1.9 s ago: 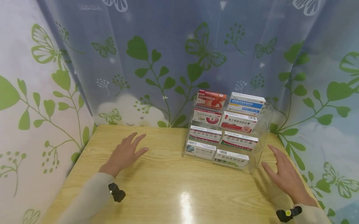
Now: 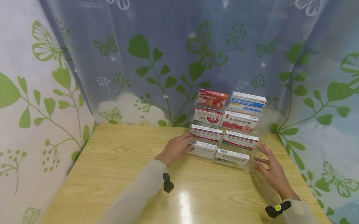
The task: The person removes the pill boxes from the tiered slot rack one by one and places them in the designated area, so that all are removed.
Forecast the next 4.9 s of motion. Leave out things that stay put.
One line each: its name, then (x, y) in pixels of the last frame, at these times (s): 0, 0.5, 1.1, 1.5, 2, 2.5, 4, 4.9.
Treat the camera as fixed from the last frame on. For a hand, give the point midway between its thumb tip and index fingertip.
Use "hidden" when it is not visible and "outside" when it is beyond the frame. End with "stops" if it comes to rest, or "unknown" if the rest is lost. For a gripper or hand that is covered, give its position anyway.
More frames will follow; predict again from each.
white pill box with blue head graphic: (202, 149) (202, 150) (204, 149) (202, 142) (179, 132) (145, 131) (120, 140) (123, 140)
left hand: (194, 142) (194, 143) (195, 141) (193, 136) (171, 126) (139, 125) (116, 132) (120, 136)

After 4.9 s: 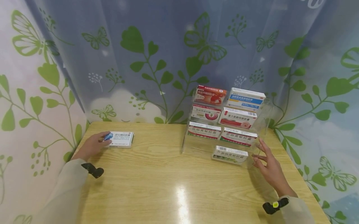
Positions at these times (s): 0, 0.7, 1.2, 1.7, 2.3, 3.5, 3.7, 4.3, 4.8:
white pill box with green circles: (230, 155) (230, 155) (230, 155) (230, 155) (230, 155) (231, 155) (230, 153) (203, 142) (172, 131)
left hand: (115, 135) (123, 125) (157, 122) (184, 124) (208, 135) (219, 147) (217, 143) (190, 132) (161, 123)

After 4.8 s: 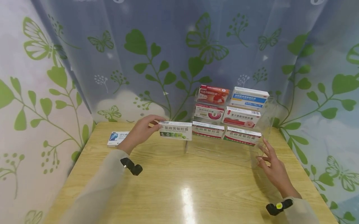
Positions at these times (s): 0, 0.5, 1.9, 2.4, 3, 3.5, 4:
white pill box with green circles: (176, 131) (158, 135) (150, 137) stops
left hand: (164, 123) (149, 126) (146, 137) (145, 138) (166, 129) (187, 127) (197, 130)

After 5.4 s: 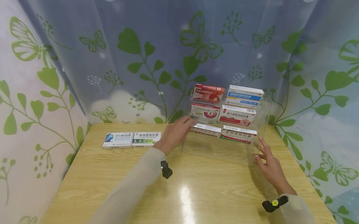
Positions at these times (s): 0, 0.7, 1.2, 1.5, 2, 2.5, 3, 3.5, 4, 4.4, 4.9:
white pill box with magenta and green stripes: (205, 129) (179, 119) (141, 133) (127, 144) (112, 155) stops
left hand: (193, 124) (167, 114) (132, 126) (119, 136) (108, 144) stops

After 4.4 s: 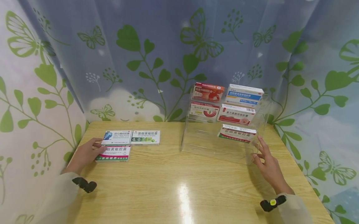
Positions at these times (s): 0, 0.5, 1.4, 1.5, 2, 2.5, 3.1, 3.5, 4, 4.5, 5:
white pill box with magenta and green stripes: (237, 133) (237, 133) (237, 133) (237, 133) (237, 133) (237, 133) (238, 134) (239, 136) (233, 128) (195, 125) (159, 142)
left hand: (109, 142) (109, 142) (133, 124) (141, 121) (183, 118) (213, 122) (229, 131) (228, 129) (220, 122) (182, 117) (150, 133)

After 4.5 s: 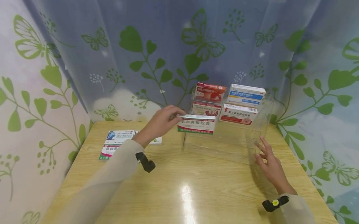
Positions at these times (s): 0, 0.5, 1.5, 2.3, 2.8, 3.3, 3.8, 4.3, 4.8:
white pill box with magenta and green stripes: (197, 124) (161, 142) (147, 153) stops
left hand: (184, 117) (152, 133) (142, 143) (141, 143) (136, 147) (142, 138) (167, 117) (190, 106) (199, 104)

